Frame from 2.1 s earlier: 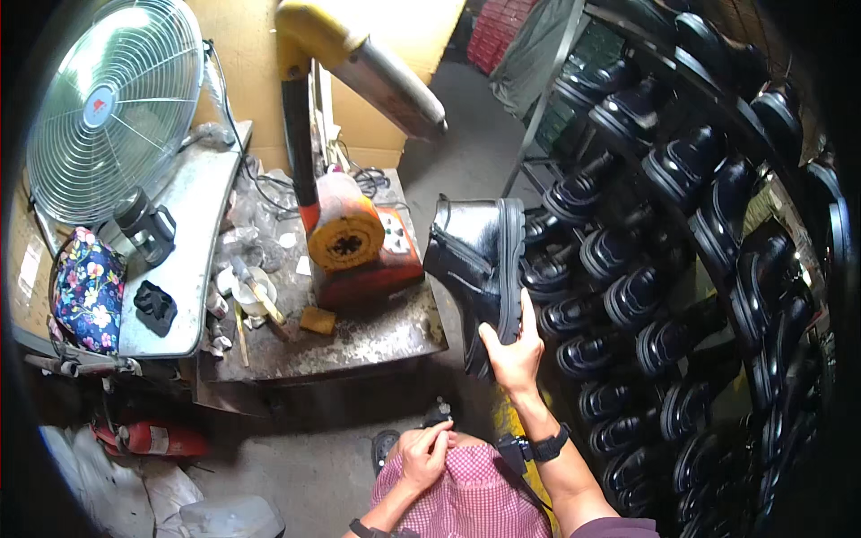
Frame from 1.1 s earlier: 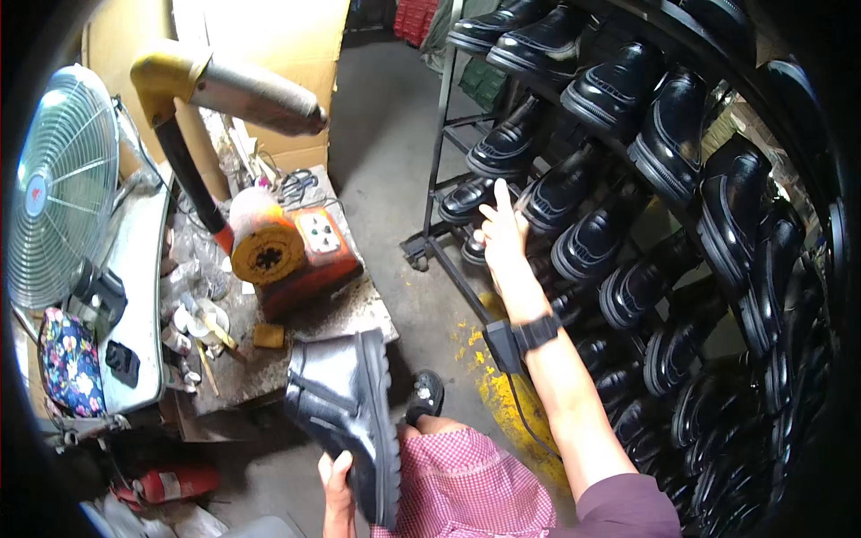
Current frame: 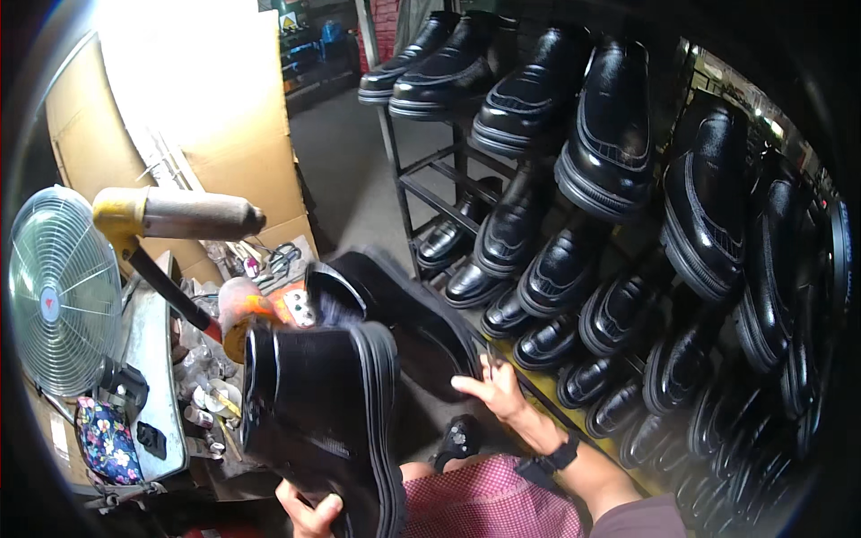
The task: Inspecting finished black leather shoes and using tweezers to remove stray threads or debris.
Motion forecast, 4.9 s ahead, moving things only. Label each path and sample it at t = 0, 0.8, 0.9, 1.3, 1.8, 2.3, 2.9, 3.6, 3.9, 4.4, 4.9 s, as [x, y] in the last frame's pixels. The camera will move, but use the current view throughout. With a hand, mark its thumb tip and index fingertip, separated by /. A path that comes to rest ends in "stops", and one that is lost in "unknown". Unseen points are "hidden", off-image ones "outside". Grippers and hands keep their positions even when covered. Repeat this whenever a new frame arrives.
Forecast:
black leather ankle boot: [327, 417] [429, 192] [441, 180] [419, 172] stops
black leather ankle boot: [410, 320] [438, 399] [441, 402] [465, 384] [410, 445] [360, 381] [307, 307] [321, 316] [361, 389] [370, 429] [348, 453]
small metal thread snips: [490, 358] [515, 424] [514, 426] [552, 421] [509, 420] [456, 414] [386, 331] [407, 349] [469, 421] [492, 463] [481, 496]
left hand: [332, 498]/[317, 471] [435, 179]/[425, 160] [438, 177]/[427, 149] [374, 314]/[367, 290] [386, 426]/[414, 420] [400, 469]/[418, 461] [435, 487]/[438, 479] [432, 488]/[436, 480] [429, 489]/[435, 480] [376, 467]/[371, 449] [411, 487]/[407, 472]
right hand: [459, 377]/[466, 370] [486, 443]/[495, 441] [485, 444]/[499, 439] [530, 443]/[529, 427] [512, 500]/[494, 495] [429, 413]/[421, 417] [365, 321]/[364, 335] [389, 348]/[386, 352] [433, 439]/[440, 400] [450, 481]/[469, 432] [451, 502]/[464, 453]

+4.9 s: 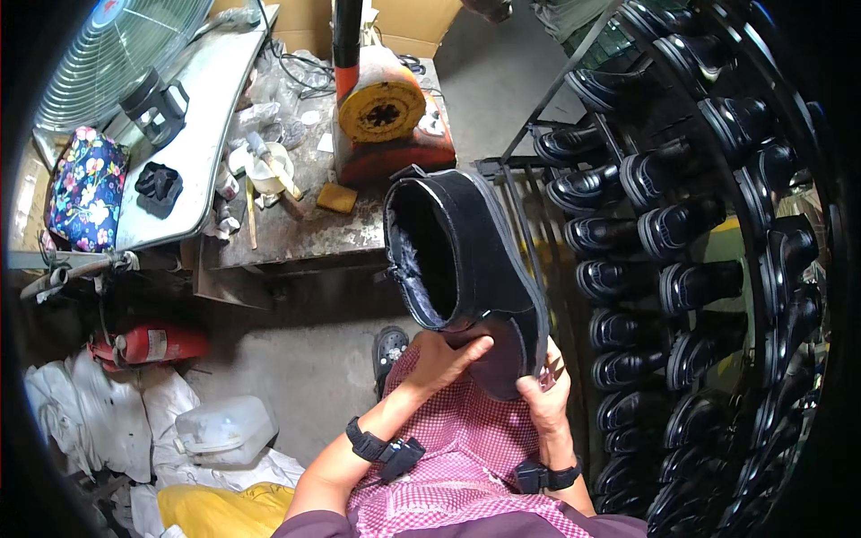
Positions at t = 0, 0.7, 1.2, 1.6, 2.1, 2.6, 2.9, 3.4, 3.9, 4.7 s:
black leather ankle boot: [471, 276] [479, 296] [459, 303] [514, 280] [608, 204] [631, 124] [621, 107] [627, 118] stops
black leather ankle boot: [659, 171] [659, 171] [659, 171] [659, 171] [659, 171] [659, 171] [659, 171] [659, 171] [648, 173] [538, 273]
small metal thread snips: [548, 378] [487, 310] [614, 307] [568, 348] [621, 251] [647, 183] hidden hidden hidden [558, 382]
left hand: [487, 342]/[480, 326] [487, 359]/[453, 301] [443, 315]/[452, 303] [488, 303]/[484, 283] [465, 321]/[471, 315] [464, 337]/[473, 336] [464, 339]/[470, 336] [463, 339]/[469, 337] [463, 339]/[470, 338] [530, 334]/[481, 266]
right hand: [523, 373]/[542, 330] [512, 344]/[512, 327] [576, 300]/[591, 279] [523, 358]/[538, 314] [571, 302]/[630, 286] [619, 146]/[640, 164] [612, 122]/[623, 152] [632, 194]/[613, 203] [624, 202]/[615, 196] [534, 386]/[530, 387]

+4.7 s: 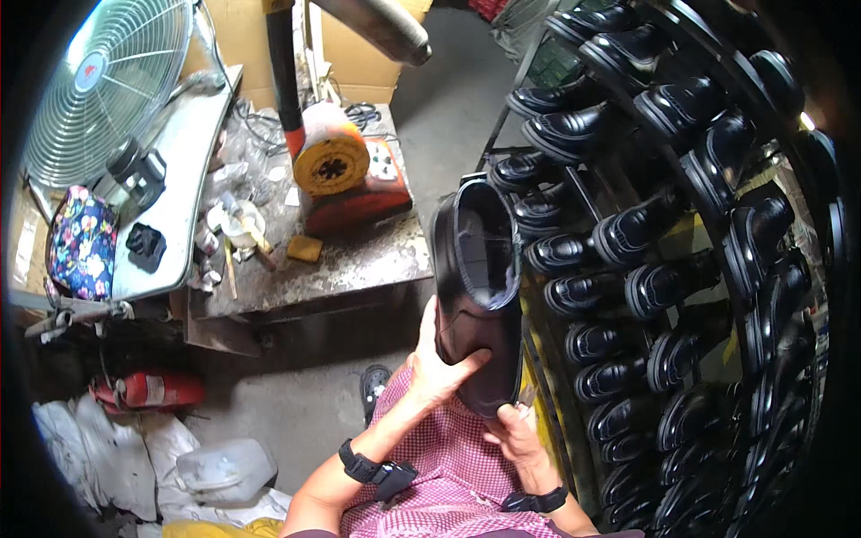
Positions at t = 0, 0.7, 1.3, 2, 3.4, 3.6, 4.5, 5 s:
black leather ankle boot: [478, 296] [458, 361] [457, 360] [457, 361] [423, 348] [440, 329] [463, 188] [484, 195]
small metal thread snips: [526, 399] [542, 311] [522, 307] hidden [515, 368] [498, 385] hidden hidden
left hand: [485, 356]/[433, 297] [446, 402]/[414, 346] [452, 404]/[415, 349] [453, 405]/[417, 351] [398, 372]/[424, 367] [425, 361]/[434, 341] [437, 237]/[443, 204] [420, 234]/[416, 207]
right hand: [500, 405]/[499, 407] [542, 321]/[561, 311] [523, 317]/[538, 300] [519, 318]/[524, 311] [488, 373]/[493, 351] [460, 386]/[497, 337] [511, 258]/[524, 217] [532, 262]/[545, 221]

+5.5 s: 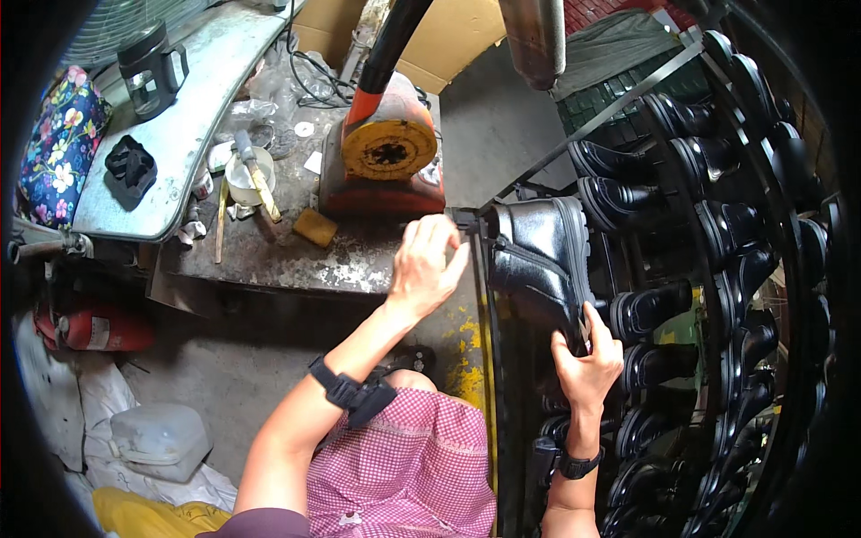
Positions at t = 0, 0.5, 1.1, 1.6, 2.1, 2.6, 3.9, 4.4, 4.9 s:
black leather ankle boot: [542, 266] [579, 168] [583, 160] [634, 286] [636, 245] [637, 255] stops
black leather ankle boot: [650, 308] [650, 308] [650, 308] [650, 308] [650, 308] [650, 308] [510, 367] [468, 376] [448, 412]
small metal thread snips: hidden hidden hidden [638, 337] [626, 347] [616, 356] hidden [530, 442] [482, 388]
left hand: [460, 250]/[451, 247] [450, 401]/[444, 400] [444, 403]/[440, 401] unknown
right hand: [561, 336]/[588, 303] [587, 221]/[614, 199] [576, 222]/[605, 200] [622, 312]/[624, 307] [634, 249]/[621, 260] [613, 333]/[604, 333] [512, 453]/[500, 417] [540, 420]/[521, 410] [493, 405]/[506, 386]

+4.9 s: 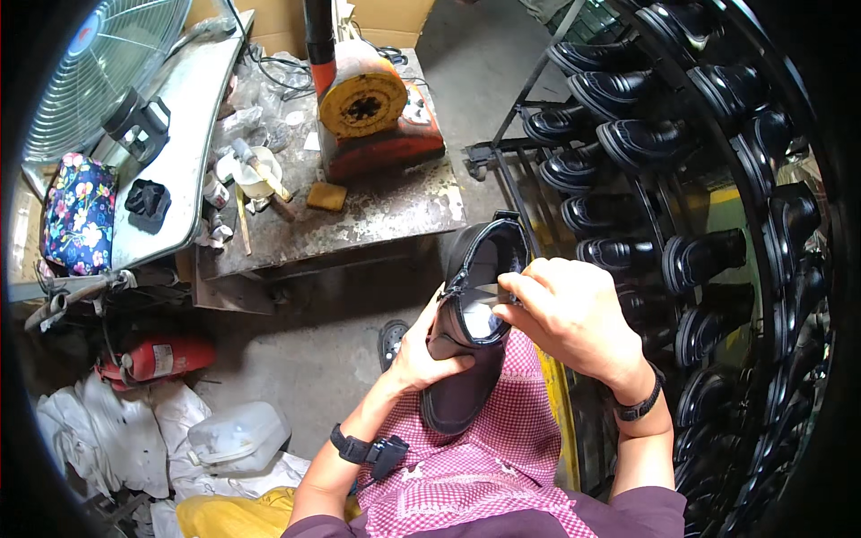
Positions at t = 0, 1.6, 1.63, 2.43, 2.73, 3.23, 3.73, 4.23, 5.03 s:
black leather ankle boot: [471, 330] [462, 335] [462, 335] [459, 333] [457, 306] [479, 240] [485, 143] [493, 96] [507, 131]
small metal thread snips: [492, 295] [472, 292] [472, 290] [466, 281] [578, 282] [543, 282] [545, 188] [544, 143] [556, 189]
left hand: [467, 363]/[448, 287] [466, 368]/[452, 296] [467, 367]/[453, 296] [467, 361]/[449, 294] [471, 330]/[440, 269] [503, 248]/[443, 217] [472, 326]/[468, 309] [465, 329]/[466, 315] [464, 331]/[469, 316]
right hand: [510, 311]/[516, 287] [481, 304]/[487, 284] [480, 304]/[488, 284] [475, 286]/[481, 271] [547, 289]/[558, 277] [536, 297]/[531, 264] [532, 188]/[517, 182] [532, 133]/[518, 126] [549, 189]/[526, 177]

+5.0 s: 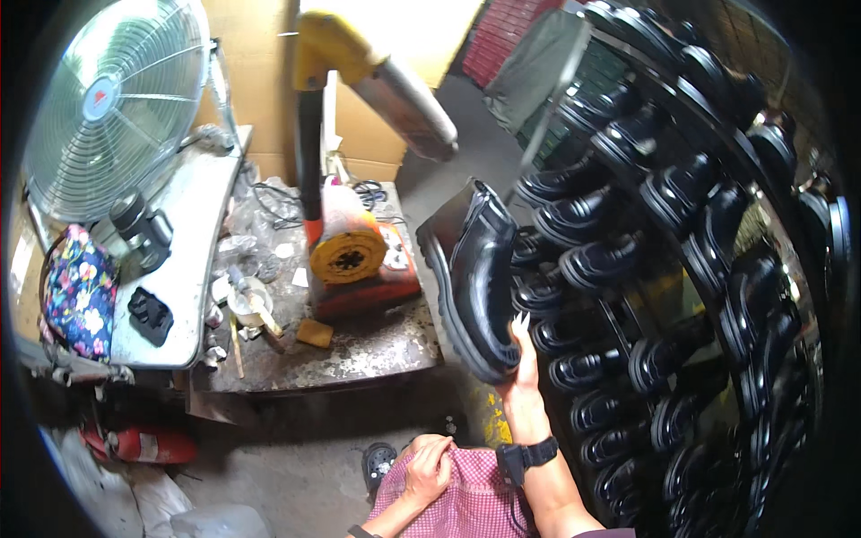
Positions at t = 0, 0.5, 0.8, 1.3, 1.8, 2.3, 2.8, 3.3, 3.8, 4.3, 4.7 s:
black leather ankle boot: [474, 280] [618, 352] [635, 312] [631, 302] stops
black leather ankle boot: [670, 352] [670, 352] [670, 352] [670, 352] [670, 352] [651, 381] [556, 424] [506, 440] [499, 450] stops
small metal thread snips: [521, 324] [628, 420] [639, 353] [612, 339] [642, 407] [610, 444] [570, 481] [563, 467] [584, 414] [572, 412] [564, 411]
left hand: [444, 453]/[448, 441] [444, 453]/[449, 440] [440, 454]/[447, 442] [435, 452]/[445, 441] [442, 455]/[450, 444] [434, 456]/[443, 443] [445, 449]/[443, 427] [490, 469]/[454, 414] [490, 479]/[454, 421] stops
right hand: [514, 325]/[493, 315] [609, 401]/[633, 393] [632, 328]/[649, 339] [594, 331]/[623, 326] [639, 387]/[645, 391] [633, 406]/[621, 401] [548, 494]/[544, 465] [553, 467]/[555, 444] [590, 417]/[597, 402] [577, 417]/[588, 408] [576, 415]/[582, 408]

